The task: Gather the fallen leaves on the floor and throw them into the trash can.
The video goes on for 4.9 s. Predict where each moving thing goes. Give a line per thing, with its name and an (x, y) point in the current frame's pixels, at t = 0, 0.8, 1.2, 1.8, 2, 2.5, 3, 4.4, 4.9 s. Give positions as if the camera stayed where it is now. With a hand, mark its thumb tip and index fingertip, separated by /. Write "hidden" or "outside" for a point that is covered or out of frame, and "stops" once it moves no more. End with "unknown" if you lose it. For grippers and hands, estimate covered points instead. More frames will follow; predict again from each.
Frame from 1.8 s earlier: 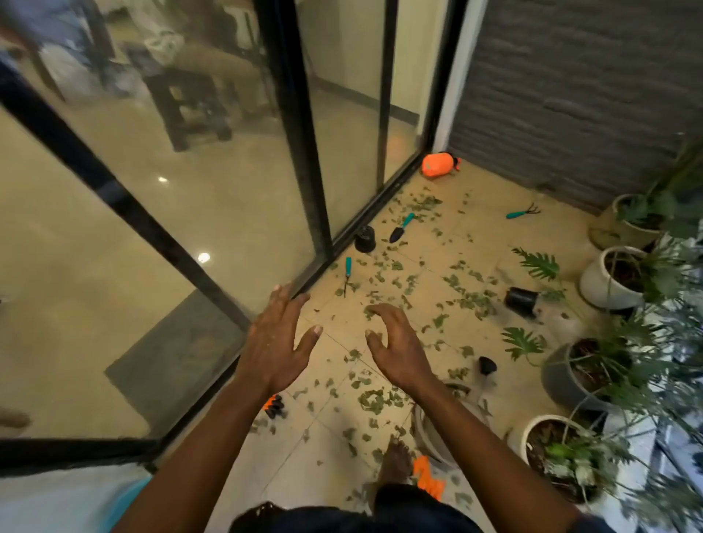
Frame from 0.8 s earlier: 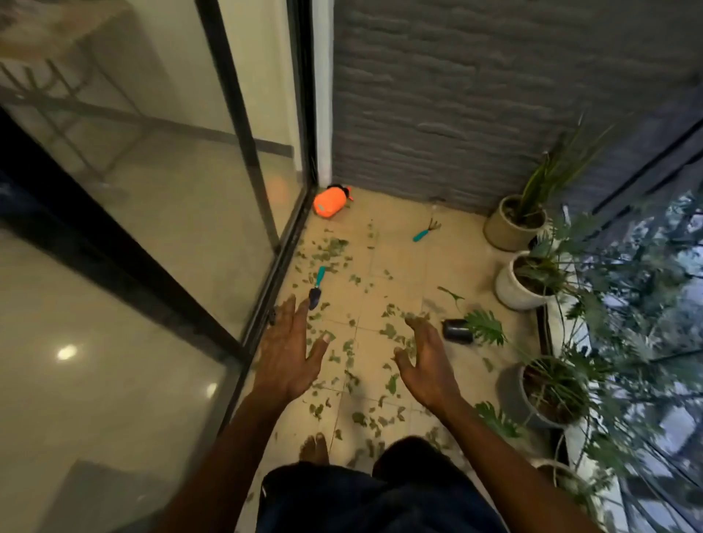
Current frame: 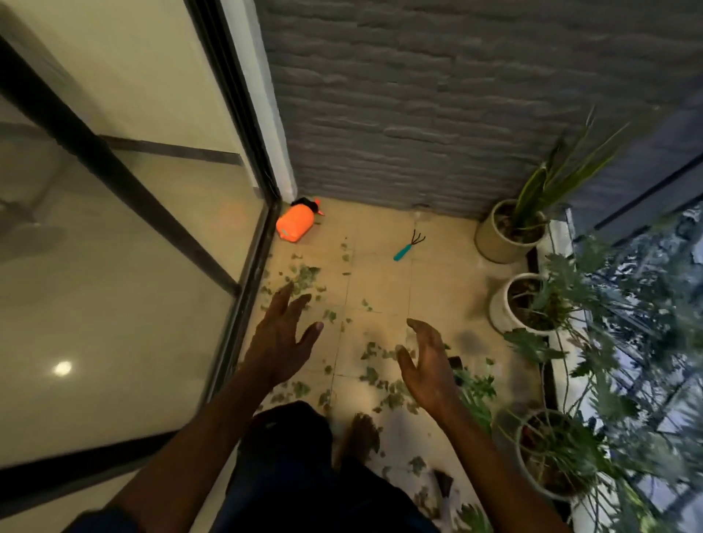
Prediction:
left hand: (320, 324)/(307, 297) (333, 161)/(306, 150) (353, 154)/(323, 149) (371, 190)/(348, 189) (379, 222)/(363, 217) (389, 253)/(381, 242) (330, 241)/(315, 237) (304, 231)/(280, 224) (312, 236)/(284, 230)
right hand: (400, 351)/(409, 323) (406, 174)/(399, 166) (414, 157)/(404, 150) (412, 176)/(399, 172) (398, 198)/(381, 188) (368, 222)/(357, 214) (358, 220)/(352, 208) (320, 216)/(315, 201) (321, 261)/(309, 256)

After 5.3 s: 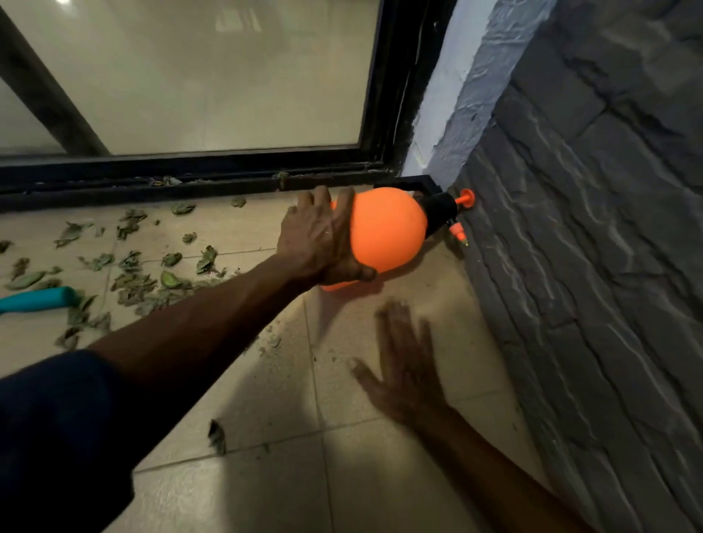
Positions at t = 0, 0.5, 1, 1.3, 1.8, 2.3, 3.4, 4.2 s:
orange spray bottle: (379, 231) (373, 258) stops
bunch of fallen leaves: (163, 284) (163, 284) (163, 284) (167, 286) (157, 292) (158, 284) (136, 293) (164, 302)
left hand: (374, 277)/(349, 191) (330, 375)/(320, 313) (221, 355)/(209, 304) (180, 361)/(161, 317) (254, 420)/(248, 351) (159, 335)/(140, 296) (151, 326)/(123, 291) (177, 312)/(159, 297)
right hand: (356, 361)/(383, 309) (353, 329)/(362, 301) (280, 371)/(309, 319) (177, 347)/(208, 294) (221, 271)/(242, 227) (234, 227)/(275, 203) (159, 270)/(157, 250) (162, 299)/(182, 291)

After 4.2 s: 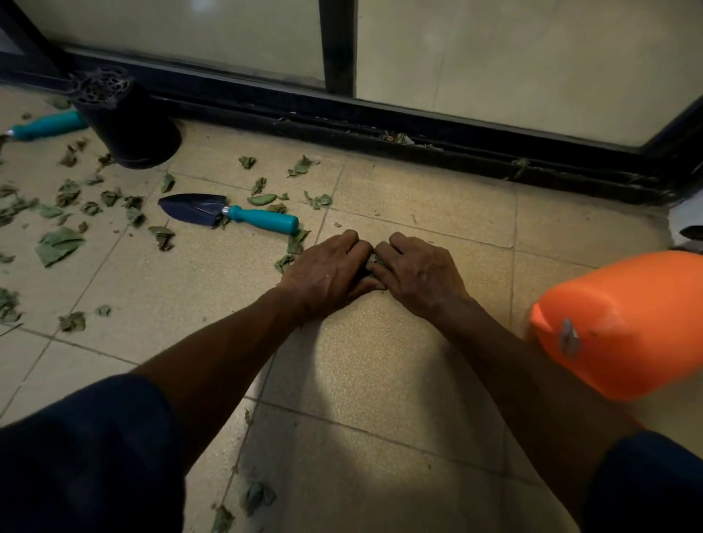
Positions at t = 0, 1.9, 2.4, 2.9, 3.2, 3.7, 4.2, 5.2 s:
bunch of fallen leaves: (373, 264) hidden hidden hidden hidden hidden hidden outside

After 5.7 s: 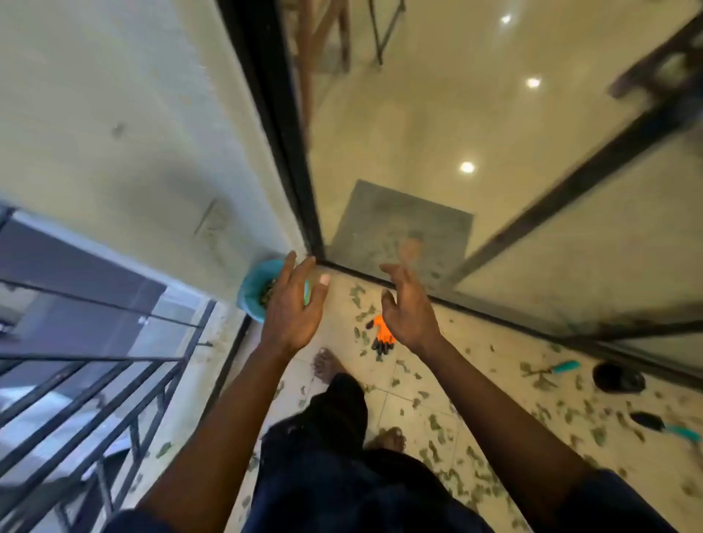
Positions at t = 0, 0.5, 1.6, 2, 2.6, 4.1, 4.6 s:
left hand: (323, 274)/(313, 258) (589, 354)/(589, 316) outside outside outside outside outside
right hand: (384, 292)/(381, 268) (621, 415)/(680, 395) outside outside outside outside outside

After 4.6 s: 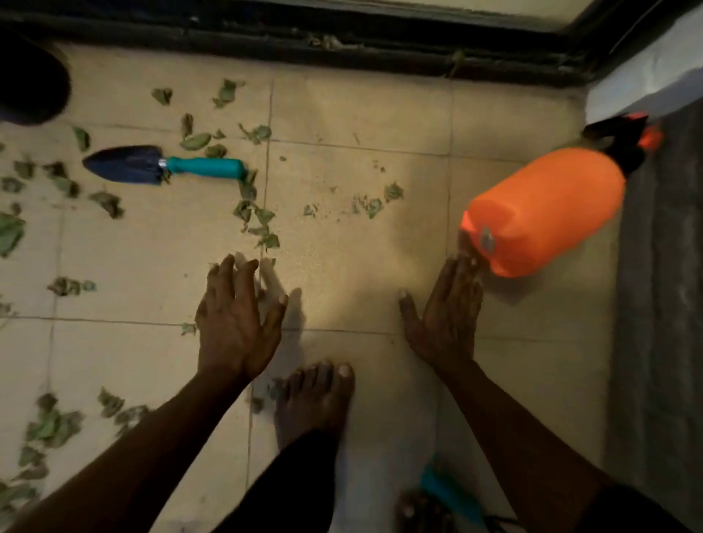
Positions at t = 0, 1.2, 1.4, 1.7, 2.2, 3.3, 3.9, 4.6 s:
teal-handled garden trowel: (164, 165) (154, 153) (207, 121) (314, 117) (337, 120) stops
bunch of fallen leaves: (253, 209) (240, 215) (263, 217) (263, 217) (263, 217) (134, 179) (131, 189) (134, 204)
left hand: (283, 296)/(252, 266) (156, 167)/(162, 131) (213, 130)/(230, 86) (335, 130)/(358, 94) (382, 267)/(373, 216) (259, 115)/(219, 77) (256, 193)/(209, 155) (262, 341)/(237, 284)
right hand: (404, 292)/(452, 260) (247, 192)/(259, 135) (322, 177)/(351, 131) (324, 204)/(331, 173) (403, 161)/(410, 143) (315, 150)/(337, 107) (322, 144)/(324, 110) (270, 199)/(256, 173)

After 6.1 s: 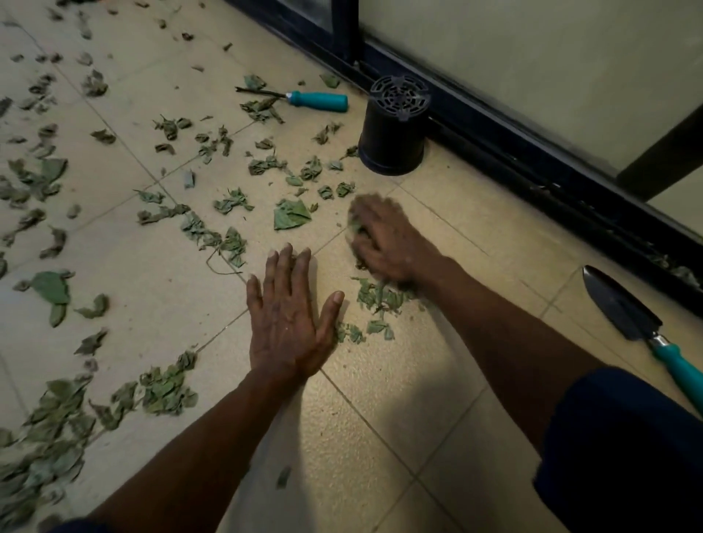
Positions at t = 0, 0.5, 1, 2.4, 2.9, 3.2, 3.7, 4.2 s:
bunch of fallen leaves: (377, 295) (373, 312) (387, 318) (361, 244) (228, 296) (215, 324) (200, 353) (189, 354)
few small leaf scraps: hidden hidden hidden (394, 248) (327, 279) (322, 289) (345, 324) (402, 280)
left hand: (335, 291)/(303, 249) (348, 300)/(315, 252) (410, 351)/(382, 259) (372, 230)/(362, 257) (246, 274)/(251, 307) (236, 296)/(241, 330) (218, 320)/(223, 350) (210, 316)/(212, 346)
right hand: (349, 233)/(356, 199) (383, 295)/(404, 246) (420, 308)/(452, 272) (428, 310)/(456, 283) (331, 321)/(340, 264) (316, 313)/(358, 262) (363, 354)/(338, 325) (398, 283)/(394, 269)

